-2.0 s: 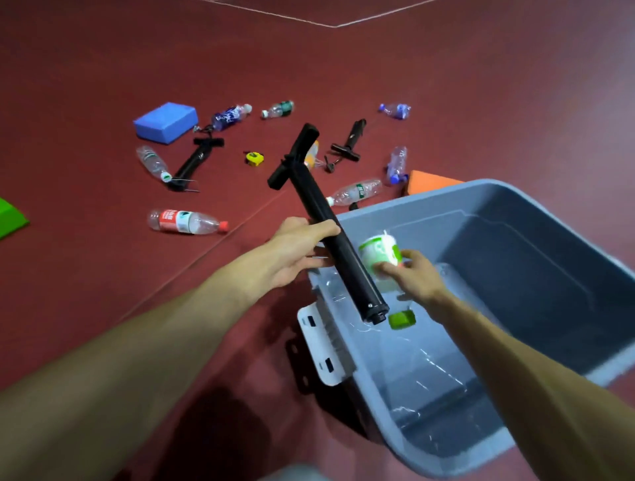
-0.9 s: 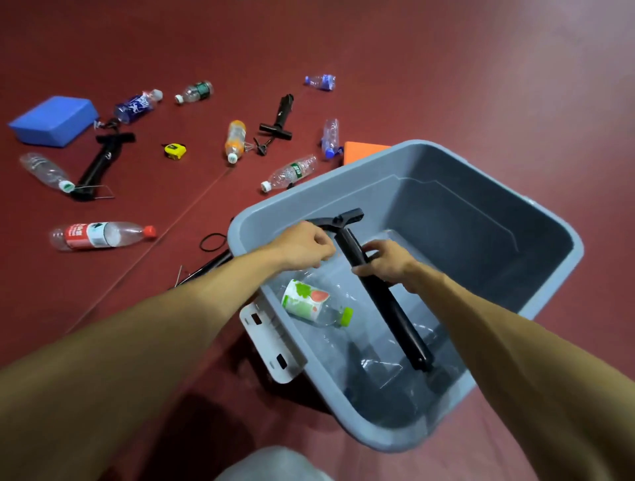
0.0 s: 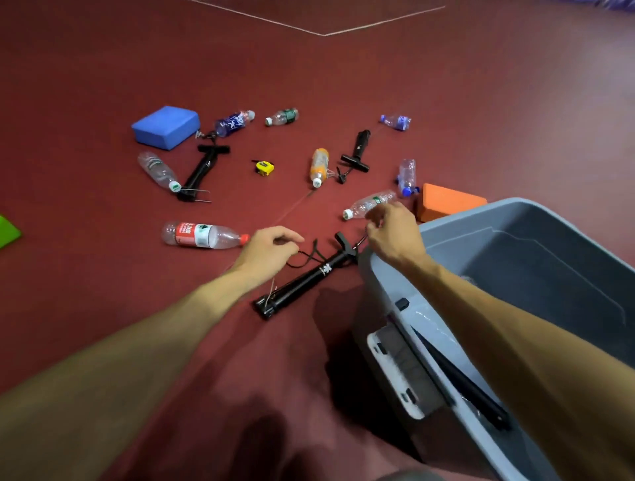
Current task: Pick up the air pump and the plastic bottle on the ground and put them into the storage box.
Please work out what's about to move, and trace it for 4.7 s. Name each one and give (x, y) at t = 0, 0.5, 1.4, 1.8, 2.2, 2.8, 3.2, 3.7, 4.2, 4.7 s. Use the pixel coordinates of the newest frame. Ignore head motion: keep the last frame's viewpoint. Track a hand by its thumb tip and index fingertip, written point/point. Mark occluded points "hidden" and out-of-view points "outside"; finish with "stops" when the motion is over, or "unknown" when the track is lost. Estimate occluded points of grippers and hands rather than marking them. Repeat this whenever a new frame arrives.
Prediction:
black air pump with hose: (304, 283) (304, 283) (304, 283) (307, 274) (303, 265) (360, 135) (507, 219) (430, 297) (422, 312) (422, 312)
bottle with red label and cap: (203, 235) (203, 235) (206, 225) (209, 245) (230, 256) (311, 132) (438, 178) (458, 229) (461, 262) (478, 382)
left hand: (295, 248)/(307, 242) (150, 184)/(161, 187) (208, 210)/(213, 202) (211, 246)/(213, 221) (233, 251)/(220, 237) (329, 105)/(317, 119) (473, 160)/(455, 169) (500, 222)/(472, 225) (506, 260)/(467, 258) (461, 274)/(463, 278)
right hand: (373, 222)/(365, 218) (233, 187)/(243, 190) (281, 226)/(290, 234) (296, 277)/(323, 287) (285, 273)/(295, 277) (339, 157)/(346, 155) (473, 234)/(477, 233) (408, 302)/(415, 307) (503, 254)/(463, 262) (462, 356)/(472, 371)

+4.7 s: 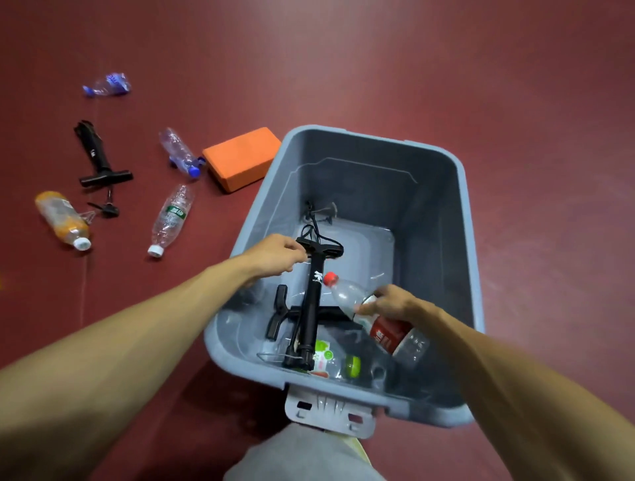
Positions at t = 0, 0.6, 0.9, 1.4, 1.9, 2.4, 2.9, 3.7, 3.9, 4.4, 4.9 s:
bottle with red label and cap: (377, 319) (340, 322) stops
bottle with orange label: (62, 220) (62, 220) (62, 220) (62, 220) (60, 218) (71, 226) (113, 162) (328, 165) (318, 210) (267, 201) (267, 201)
clear bottle with green label: (172, 220) (172, 220) (172, 220) (172, 220) (163, 217) (169, 223) (167, 179) (349, 203) (342, 234) (280, 227) (280, 227)
left hand: (305, 257)/(309, 257) (33, 282)/(48, 275) outside outside (46, 198)/(21, 204) (77, 209)/(61, 229) (113, 170)/(93, 166) (327, 169)/(307, 186) (325, 197)/(316, 207) (130, 95)/(142, 98) (18, 91)/(24, 92)
right hand: (355, 313)/(367, 313) (166, 261)/(183, 258) outside (92, 207)/(110, 213) (142, 202)/(180, 197) (147, 225)/(173, 203) (153, 178)/(186, 168) (342, 189)/(371, 197) (343, 220)/(364, 228) (225, 129)/(227, 125) (137, 117)/(155, 128)

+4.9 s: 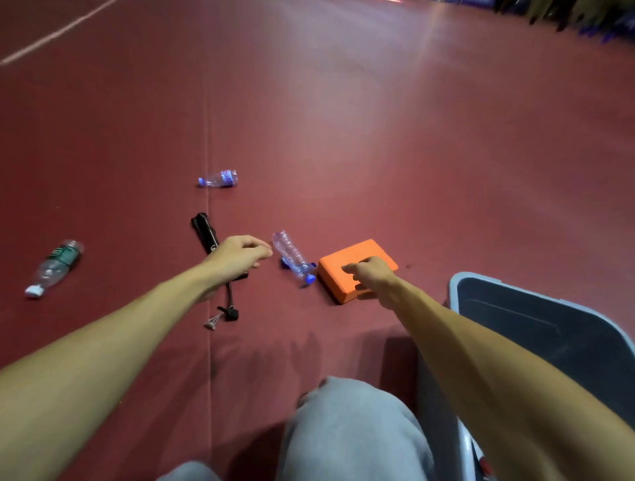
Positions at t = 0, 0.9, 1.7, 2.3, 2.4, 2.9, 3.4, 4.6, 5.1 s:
orange yoga brick: (355, 268) (359, 266) (462, 225) (545, 367) (540, 372) (535, 373) (530, 372) hidden hidden
left hand: (271, 252)/(275, 252) (327, 263)/(325, 262) (428, 230)/(424, 224) (500, 297)/(501, 295) (489, 298)/(490, 296) (470, 294)/(470, 291) (508, 331)/(506, 324) (253, 242)/(256, 240) (223, 262)/(208, 265)
right hand: (343, 268)/(350, 275) (343, 278)/(351, 289) (442, 256)/(445, 265) (537, 373)/(539, 391) (522, 383)/(525, 398) (516, 389)/(517, 401) (511, 386)/(532, 414) (300, 229)/(305, 230) (267, 255)/(293, 257)

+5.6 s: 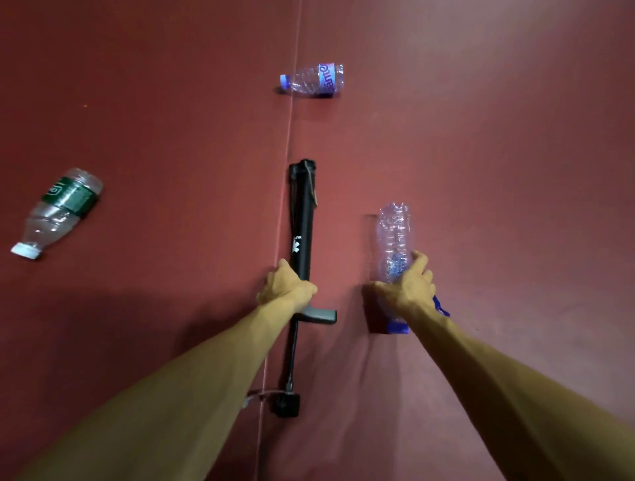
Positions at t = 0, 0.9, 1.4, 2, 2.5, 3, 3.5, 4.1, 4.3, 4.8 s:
black air pump with hose: (301, 238) (406, 209) hidden hidden outside hidden hidden hidden hidden hidden
clear bottle with blue cap: (395, 266) (589, 237) hidden hidden outside outside stops
left hand: (313, 291)/(294, 276) (417, 293)/(399, 276) unknown
right hand: (368, 285)/(411, 257) (595, 252)/(607, 223) unknown

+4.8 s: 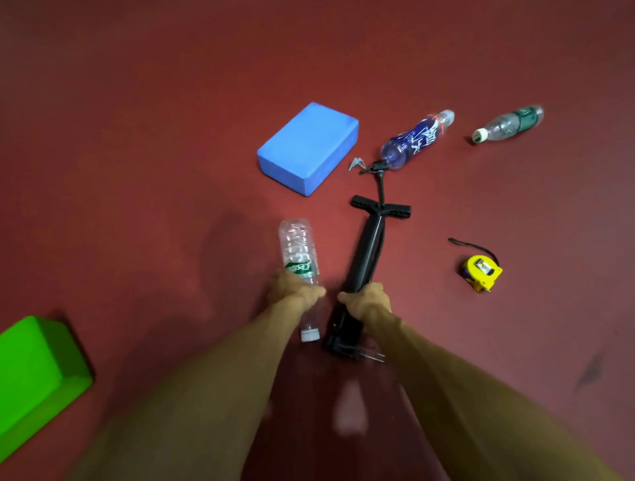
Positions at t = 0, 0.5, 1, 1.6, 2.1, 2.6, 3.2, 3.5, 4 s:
black air pump with hose: (362, 278) (458, 368) hidden hidden hidden hidden hidden hidden hidden
clear bottle with green label: (301, 278) (317, 262) hidden hidden hidden hidden hidden hidden hidden
left hand: (333, 289)/(292, 280) (354, 314)/(314, 266) unknown
right hand: (336, 295)/(365, 295) (455, 429)/(464, 427) unknown

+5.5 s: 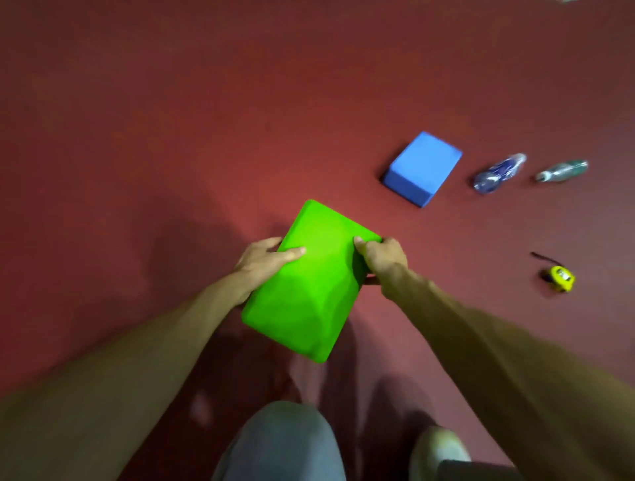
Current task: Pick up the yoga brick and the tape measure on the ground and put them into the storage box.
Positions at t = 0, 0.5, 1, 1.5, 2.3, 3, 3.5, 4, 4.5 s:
green yoga brick: (310, 280) (546, 216) (543, 248) outside hidden outside outside outside hidden
yellow tape measure: (562, 278) (562, 278) (547, 278) outside hidden outside hidden hidden hidden
left hand: (307, 250)/(296, 246) (545, 207)/(489, 199) (538, 248)/(505, 222) outside/(632, 212) unknown
right hand: (348, 236)/(360, 249) (579, 208)/(572, 215) (538, 290)/(546, 267) outside unknown

